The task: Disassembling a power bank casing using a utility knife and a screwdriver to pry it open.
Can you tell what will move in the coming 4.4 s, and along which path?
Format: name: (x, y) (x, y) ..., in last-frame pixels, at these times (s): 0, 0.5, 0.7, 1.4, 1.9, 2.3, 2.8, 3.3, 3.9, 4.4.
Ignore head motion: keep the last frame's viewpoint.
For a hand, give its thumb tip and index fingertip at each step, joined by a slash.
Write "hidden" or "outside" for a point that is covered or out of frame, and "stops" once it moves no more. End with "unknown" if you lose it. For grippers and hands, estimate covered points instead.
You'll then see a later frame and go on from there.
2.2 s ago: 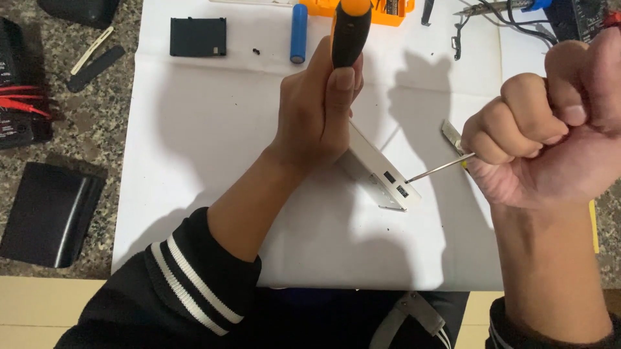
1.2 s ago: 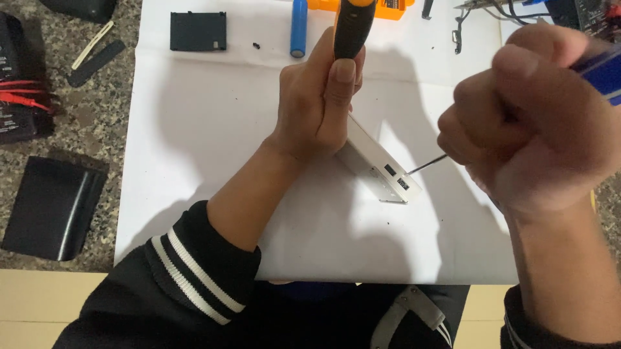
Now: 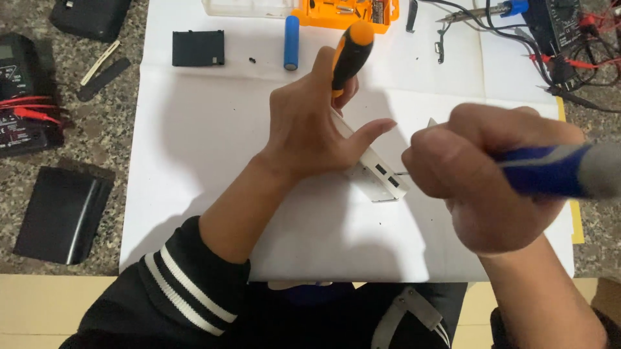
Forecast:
orange and black screwdriver: (346, 67) (356, 71) (359, 71) (363, 69) (356, 71) (345, 86) (342, 85) (341, 82) (341, 81) (347, 79)
blue and grey screwdriver: (524, 171) (517, 185) (511, 184) (537, 160) (419, 262) (366, 288) (574, 166) (583, 188) outside outside
left hand: (395, 126)/(343, 82) (394, 128)/(347, 82) (396, 129)/(351, 73) (397, 130)/(352, 72) (398, 127)/(353, 74) (396, 128)/(346, 93) (396, 129)/(344, 97) (396, 129)/(345, 97) (397, 131)/(342, 98) (397, 131)/(343, 93)
right hand: (432, 135)/(488, 179) (424, 151)/(483, 192) (425, 152)/(482, 190) (444, 133)/(493, 167) (347, 216)/(381, 234) (318, 245)/(350, 271) (499, 129)/(538, 169) (542, 157)/(555, 193) (587, 158)/(591, 190) (562, 147)/(574, 178)

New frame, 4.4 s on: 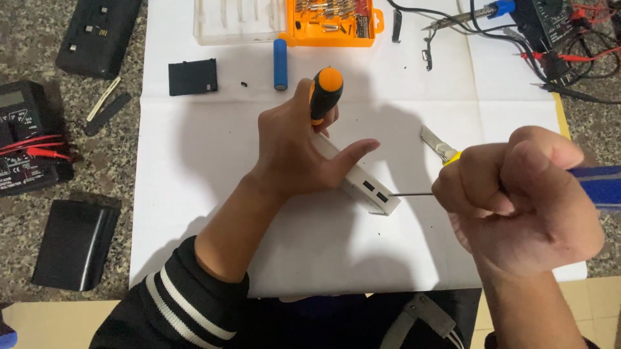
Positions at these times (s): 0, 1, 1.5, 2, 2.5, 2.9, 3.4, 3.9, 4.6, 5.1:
white power bank: (354, 178) (353, 178) (354, 174) (352, 171) (347, 167) (345, 165) (350, 171) (342, 164) (347, 172) (346, 174)
orange and black screwdriver: (323, 101) (326, 101) (328, 98) (327, 97) (295, 86) (298, 82) (316, 95) (333, 73) (340, 73) (349, 74)
blue and grey screwdriver: (585, 185) (512, 157) (501, 205) (423, 266) (542, 181) (438, 81) (439, 100) stops
left hand: (376, 146)/(320, 114) (378, 149)/(323, 105) (380, 149)/(325, 98) (378, 146)/(325, 100) (314, 94)/(321, 105) (316, 97)/(323, 108) (329, 107)/(329, 113) (289, 81)/(317, 108) (298, 77)/(304, 122) (302, 73)/(309, 118)
right hand: (517, 160)/(534, 190) (423, 143)/(480, 172) (412, 171)/(451, 214) (354, 224)/(366, 233) (554, 150)/(555, 183) (411, 88)/(442, 100) (317, 121)/(323, 34) (288, 75)/(311, 104) (286, 62)/(342, 104) (297, 68)/(351, 102)

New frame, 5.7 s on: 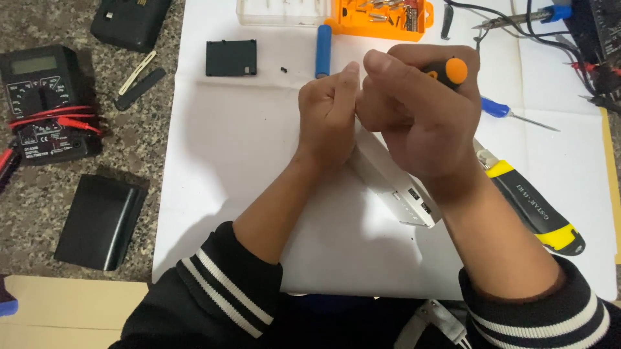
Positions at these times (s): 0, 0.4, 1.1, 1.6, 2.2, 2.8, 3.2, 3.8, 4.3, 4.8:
white power bank: (387, 178) (388, 175) (401, 177) (399, 179) stops
orange and black screwdriver: (435, 77) (446, 63) (386, 77) (371, 77) (372, 70) (375, 65) (375, 58) (378, 60) (380, 61) (381, 66)
yellow and black utility knife: (524, 199) (524, 199) (524, 199) (529, 185) (458, 195) (445, 195) (447, 199) (455, 213) (463, 222) (455, 227)
left hand: (355, 65)/(346, 114) (355, 67)/(357, 120) (378, 97)/(382, 99) (371, 98)/(379, 99) (374, 96)/(381, 96) (380, 91)/(384, 97) (378, 86)/(382, 97) (376, 86)/(381, 98) (378, 87)/(382, 98) (382, 93)/(384, 101)
right hand: (379, 70)/(381, 79) (385, 43)/(426, 96) (424, 129)/(452, 38) (526, 214)/(541, 194) (478, 235)/(473, 189) (464, 239)/(462, 180) (467, 245)/(464, 187) (477, 260)/(476, 200) (487, 272)/(482, 215) (478, 265)/(478, 219)

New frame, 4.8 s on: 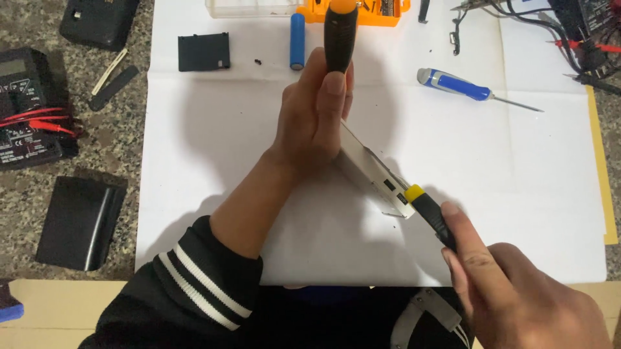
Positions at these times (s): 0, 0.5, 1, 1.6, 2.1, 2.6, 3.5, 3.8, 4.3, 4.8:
white power bank: (369, 170) (368, 169) (370, 170) (371, 169) (371, 168) (372, 166) (358, 151) (357, 144) (351, 139) (344, 140)
orange and black screwdriver: (338, 50) (338, 52) (340, 51) (340, 49) (334, 51) (341, 50) (333, 22) stops
yellow and black utility knife: (431, 213) (426, 214) (440, 206) (436, 206) (435, 206) (437, 206) (445, 220) (445, 219) (421, 220) (421, 235)
left hand: (342, 79)/(351, 88) (345, 82)/(353, 83) (343, 78)/(351, 87) (344, 77)/(352, 86) (343, 79)/(353, 81) (335, 78)/(355, 74) (442, 247)/(454, 187) (417, 191)/(448, 186) (409, 191)/(433, 184) (416, 196)/(423, 201)
right hand: (457, 250)/(454, 204) (452, 255)/(448, 209) (467, 254)/(460, 198) (466, 245)/(443, 180) (462, 245)/(441, 179) (463, 244)/(442, 178) (446, 242)/(452, 169) (434, 245)/(443, 184) (420, 277)/(419, 221) (430, 301)/(419, 250)

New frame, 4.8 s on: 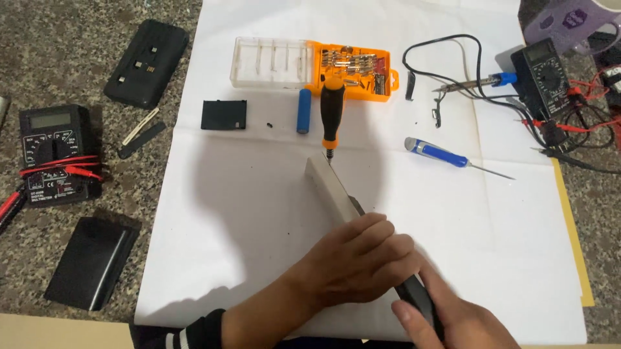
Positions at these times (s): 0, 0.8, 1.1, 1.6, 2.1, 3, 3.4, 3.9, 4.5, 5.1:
blue and grey screwdriver: (452, 158) (511, 94) (468, 122) (463, 120) (463, 116) (416, 93) (399, 105) (350, 139) (399, 108) (298, 212)
left hand: (402, 254)/(408, 259) (396, 245)/(406, 259) (408, 249)/(408, 258) (406, 250)/(409, 259) (404, 247)/(410, 258) (408, 247)/(410, 259) (416, 248)/(413, 255) (417, 248)/(412, 253) (412, 245)/(410, 256) (415, 257)/(420, 260)
right hand: outside/(409, 304) (484, 104)/(506, 92) (506, 61)/(501, 124) (473, 61)/(468, 121) (473, 60)/(465, 121) (384, 110)/(420, 111) (361, 118)/(410, 119) (300, 165)/(366, 167) (357, 124)/(407, 121) (247, 224)/(310, 231)

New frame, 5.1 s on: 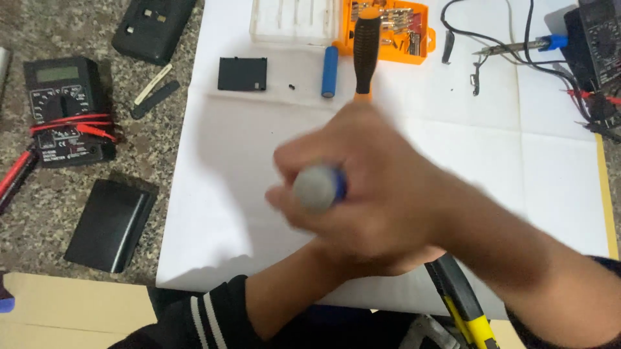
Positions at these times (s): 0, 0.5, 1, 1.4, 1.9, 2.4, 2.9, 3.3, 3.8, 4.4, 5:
white power bank: (361, 172) (362, 172) (356, 158) (352, 148) (375, 179) (367, 168) stops
blue and grey screwdriver: (330, 184) (441, 73) (350, 169) (294, 238) (447, 114) (527, 50) (523, 40) (501, 39) (457, 76) (439, 76) (418, 86)
yellow and black utility knife: (442, 269) (437, 264) (443, 264) (452, 310) (442, 266) (440, 265) (447, 260) stops
left hand: (438, 237)/(443, 240) (446, 226)/(434, 235) (465, 225)/(455, 225) (543, 181)/(529, 184) (544, 195)/(529, 201) (443, 226)/(437, 236) (453, 222)/(444, 230) (448, 224)/(442, 225) (452, 221)/(441, 219) (450, 221)/(443, 217) (446, 218)/(443, 215)
right hand: (269, 195)/(340, 206) (366, 98)/(453, 101) (281, 182)/(358, 188) (292, 251)/(290, 248) (363, 144)/(429, 157) (452, 67)/(518, 75) (448, 54)/(512, 67) (422, 60)/(489, 79) (396, 82)/(407, 60) (384, 99)/(396, 82) (360, 135)/(378, 55)

